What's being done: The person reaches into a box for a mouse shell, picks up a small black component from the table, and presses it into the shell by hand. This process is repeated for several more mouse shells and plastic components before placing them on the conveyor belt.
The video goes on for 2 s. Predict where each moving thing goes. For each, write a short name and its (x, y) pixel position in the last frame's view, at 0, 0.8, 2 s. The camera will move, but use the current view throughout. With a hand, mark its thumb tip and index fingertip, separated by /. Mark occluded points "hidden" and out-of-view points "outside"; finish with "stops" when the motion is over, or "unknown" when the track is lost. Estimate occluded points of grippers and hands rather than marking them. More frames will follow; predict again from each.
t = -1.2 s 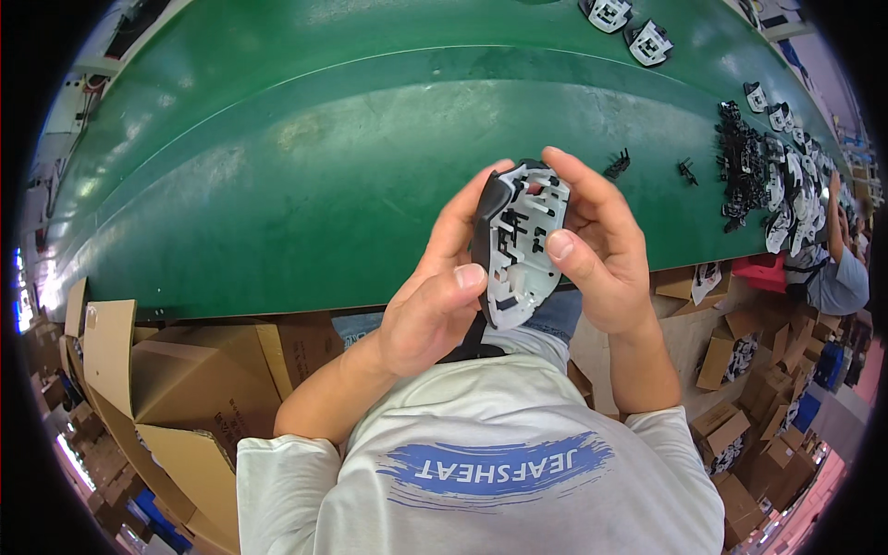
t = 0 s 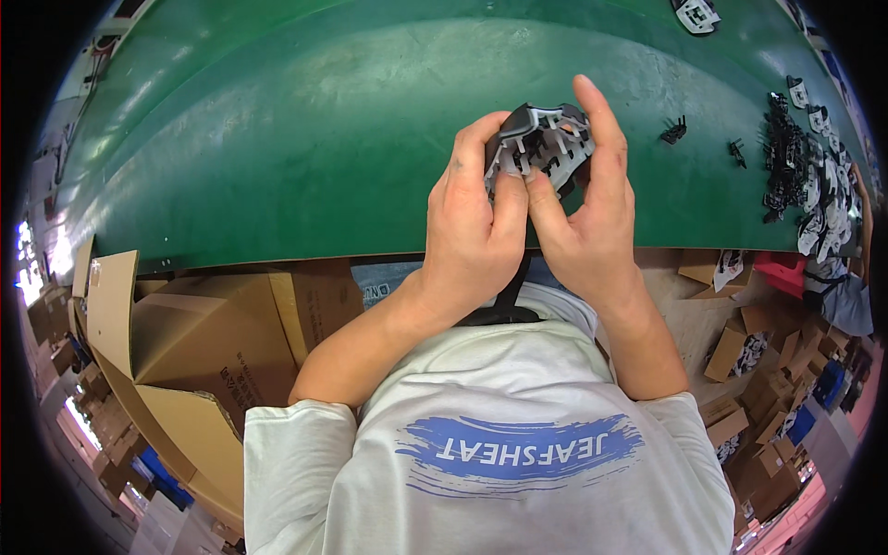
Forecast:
black and grey mouse shell: (538, 150) (111, 411) hidden
left hand: (510, 173)/(508, 122) (113, 435)/(94, 382) (187, 8)/outside
right hand: (543, 173)/(581, 94) (665, 119)/(681, 113) (665, 155)/(667, 140)

